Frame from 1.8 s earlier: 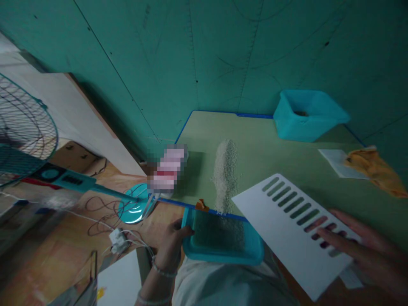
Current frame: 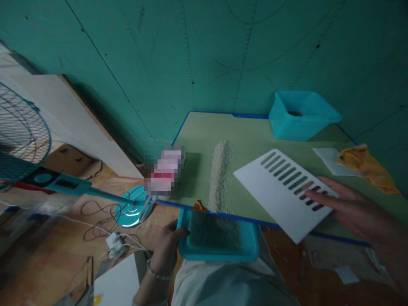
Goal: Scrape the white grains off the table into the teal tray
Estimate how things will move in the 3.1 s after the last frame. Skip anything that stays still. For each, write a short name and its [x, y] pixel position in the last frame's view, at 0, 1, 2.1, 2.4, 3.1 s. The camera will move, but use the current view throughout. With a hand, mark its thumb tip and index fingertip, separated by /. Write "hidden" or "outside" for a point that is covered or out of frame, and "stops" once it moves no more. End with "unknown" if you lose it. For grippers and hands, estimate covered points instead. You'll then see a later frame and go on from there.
white slotted plastic panel: [286, 192] [256, 154] [271, 206] [272, 211] [278, 200]
right hand: [300, 190]/[298, 185] [265, 148]/[261, 148] [282, 198]/[276, 193] [287, 202]/[277, 197] [290, 191]/[287, 181]

